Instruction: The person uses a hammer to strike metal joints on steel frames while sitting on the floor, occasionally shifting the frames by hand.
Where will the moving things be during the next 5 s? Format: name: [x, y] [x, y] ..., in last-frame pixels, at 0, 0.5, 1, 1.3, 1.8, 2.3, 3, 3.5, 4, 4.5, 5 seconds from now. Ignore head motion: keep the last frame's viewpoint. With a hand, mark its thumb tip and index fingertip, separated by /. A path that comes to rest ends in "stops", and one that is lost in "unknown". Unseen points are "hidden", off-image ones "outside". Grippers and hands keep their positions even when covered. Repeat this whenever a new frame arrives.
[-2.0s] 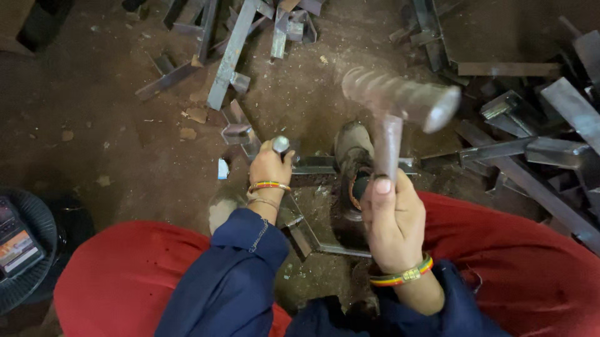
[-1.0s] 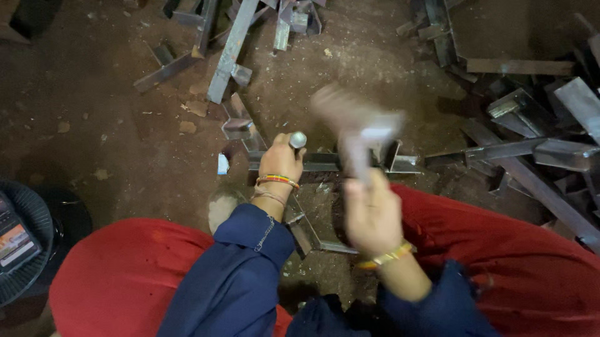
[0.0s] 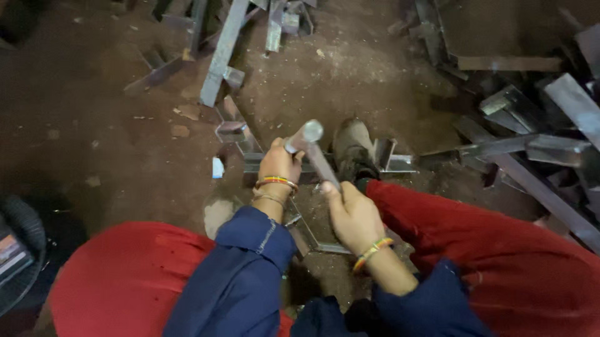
steel hammer with rebar head: [322, 167] [395, 145] [370, 141] [383, 139] [389, 141] [332, 167] [367, 156] [327, 163] [360, 132] [349, 138] [329, 156]
steel chisel: [292, 150] [299, 142] [290, 143] [294, 152] [304, 145] [299, 152] [288, 143] [287, 151] [257, 152] [270, 157] [269, 161]
left hand: [303, 152]/[292, 142] [308, 148]/[299, 139] [300, 150]/[287, 143] [303, 162]/[289, 155] [310, 153]/[302, 144] [307, 154]/[297, 145] [297, 151]/[283, 143] [295, 155]/[280, 148] [274, 156]/[268, 149] [278, 158]/[273, 150] [277, 162]/[275, 154]
right hand: [325, 184]/[338, 196] [390, 174]/[378, 194] [364, 169]/[361, 191] [381, 164]/[371, 186] [386, 166]/[374, 186] [330, 183]/[344, 199] [369, 179]/[357, 191] [337, 179]/[341, 188] [361, 158]/[352, 180] [351, 164]/[344, 186] [329, 179]/[341, 193]

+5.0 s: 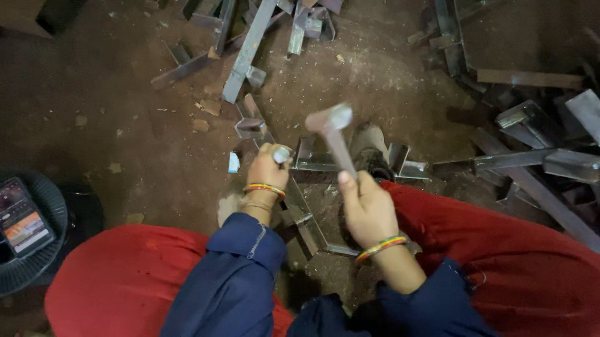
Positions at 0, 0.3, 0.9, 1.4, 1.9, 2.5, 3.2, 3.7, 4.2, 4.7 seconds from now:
steel hammer with rebar head: [342, 154] [363, 141] [361, 137] [358, 154] [385, 132] [374, 131] [373, 135] [378, 135] [335, 146] [333, 153]
steel chisel: [280, 157] [279, 154] [273, 153] [285, 149] [255, 142] [272, 137] [279, 142] [280, 138] [301, 135] [304, 137]
left hand: [288, 159]/[287, 151] [285, 157]/[283, 147] [285, 158]/[282, 147] [291, 155]/[286, 147] [273, 148]/[266, 142] [284, 145]/[279, 136] [288, 150]/[287, 141] [292, 144]/[287, 135] [303, 145]/[296, 131] [305, 147]/[300, 134]
right hand: [341, 177]/[351, 193] [365, 167]/[360, 188] [356, 165]/[353, 185] [361, 179]/[354, 186] [384, 158]/[377, 182] [378, 159]/[370, 182] [377, 162]/[369, 183] [386, 163]/[373, 184] [350, 168]/[351, 178] [351, 168]/[355, 173]

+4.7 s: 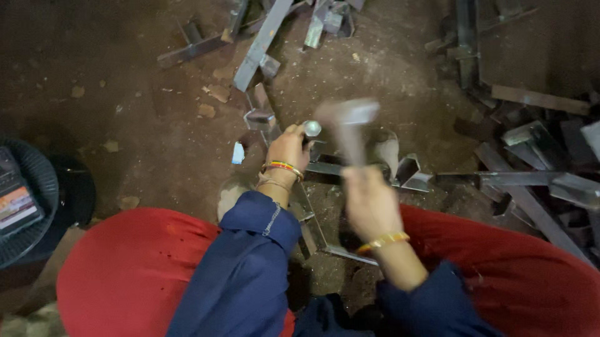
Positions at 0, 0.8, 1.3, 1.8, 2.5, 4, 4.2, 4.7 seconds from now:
steel hammer with rebar head: [354, 152] outside [508, 274] [387, 245] hidden [374, 225] stops
steel chisel: [310, 132] [204, 153] [263, 208] [419, 300] hidden hidden hidden hidden
angle-iron frame with two welded brackets: [333, 168] [333, 168] [333, 168] [333, 168] [346, 150] [326, 143] [309, 144] [304, 139]
left hand: [311, 142]/[306, 128] [167, 122]/[160, 125] [248, 159]/[250, 185] [413, 291]/[408, 287] [284, 246]/[279, 253] [270, 245]/[264, 257] [273, 246]/[265, 259] [274, 241]/[265, 255]
right hand: [364, 168]/[364, 174] [505, 219]/[481, 233] [449, 237]/[451, 242] [379, 250]/[392, 255] [352, 180]/[347, 185] [334, 176]/[331, 181] [310, 179]/[308, 185] [315, 172]/[308, 187]

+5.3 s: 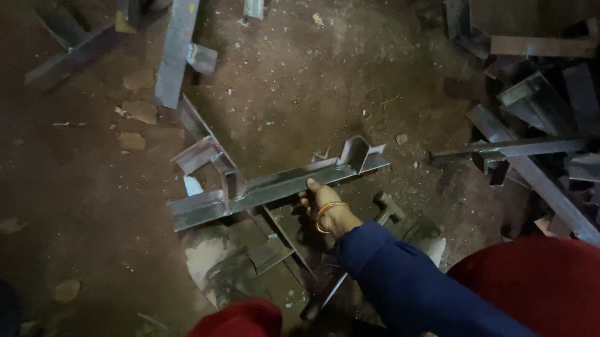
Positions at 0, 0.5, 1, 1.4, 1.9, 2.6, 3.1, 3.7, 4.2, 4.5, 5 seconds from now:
steel hammer with rebar head: [377, 225] [377, 225] [377, 225] [377, 225] [360, 236] [529, 225] outside outside outside outside [590, 243]
steel chisel: hidden hidden outside outside [316, 292] [246, 291] [244, 297] [288, 320] [315, 268] [353, 165] [335, 107]
angle-iron frame with two welded brackets: [284, 185] [292, 194] [309, 201] stops
left hand: [269, 291]/[261, 311] [354, 310]/[337, 329] outside [447, 330]/[419, 336] [333, 265]/[336, 288] [255, 261]/[270, 278] [261, 272]/[268, 277] [303, 289]/[302, 308] [330, 232]/[326, 255] [348, 147]/[343, 133] [350, 103]/[349, 96]
right hand: [311, 179]/[306, 188] [310, 187]/[305, 198] [348, 230]/[369, 222] [339, 233]/[354, 228] [332, 232]/[341, 231] [481, 186]/[479, 192] [587, 251]/[576, 265] [560, 275]/[550, 275] [515, 288]/[516, 296] [511, 280]/[515, 288] [487, 268]/[489, 271]

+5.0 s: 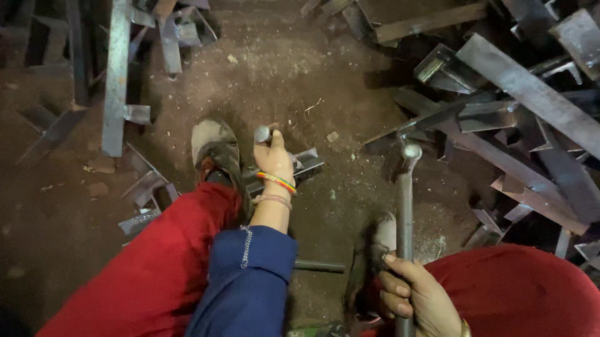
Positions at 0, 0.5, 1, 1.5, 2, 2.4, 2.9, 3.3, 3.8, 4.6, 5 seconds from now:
steel hammer with rebar head: [405, 220] [398, 218] [383, 193] [358, 186] [389, 184] [384, 179] [416, 159] [344, 161] [411, 153] [437, 146] [353, 166]
steel chisel: [265, 139] [284, 141] [302, 148] [273, 157] [277, 143] [289, 128] [300, 134] [296, 137] [296, 133] [304, 140] [303, 142]
left hand: [277, 132]/[275, 127] [296, 135]/[295, 136] [314, 148]/[302, 142] [292, 151]/[289, 148] [293, 140]/[286, 133] [302, 133]/[296, 124] [308, 140]/[304, 134] [303, 149]/[294, 138] [306, 139]/[301, 132] [310, 150]/[302, 142] [308, 147]/[302, 140]
right hand: [391, 257]/[395, 260] [394, 255]/[399, 262] [388, 230]/[384, 233] [358, 212]/[353, 222] [378, 212]/[369, 226] [370, 213]/[362, 224] [395, 206]/[386, 204] [342, 196]/[348, 203] [389, 194]/[379, 208] [392, 194]/[381, 200] [340, 198]/[350, 212]

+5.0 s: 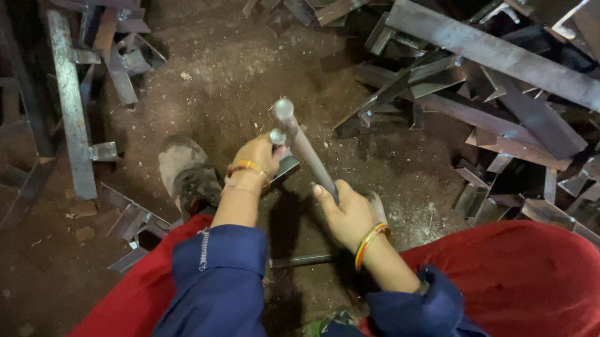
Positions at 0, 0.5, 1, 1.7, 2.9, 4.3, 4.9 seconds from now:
steel hammer with rebar head: [311, 161] [350, 140] [316, 161] [350, 145] [360, 137] [322, 156] [352, 137]
right hand: [319, 190]/[334, 201] [347, 180]/[342, 194] [320, 191]/[330, 201] [348, 184]/[343, 202] [356, 177]/[347, 195] [325, 183]/[332, 196] [351, 178]/[342, 195]

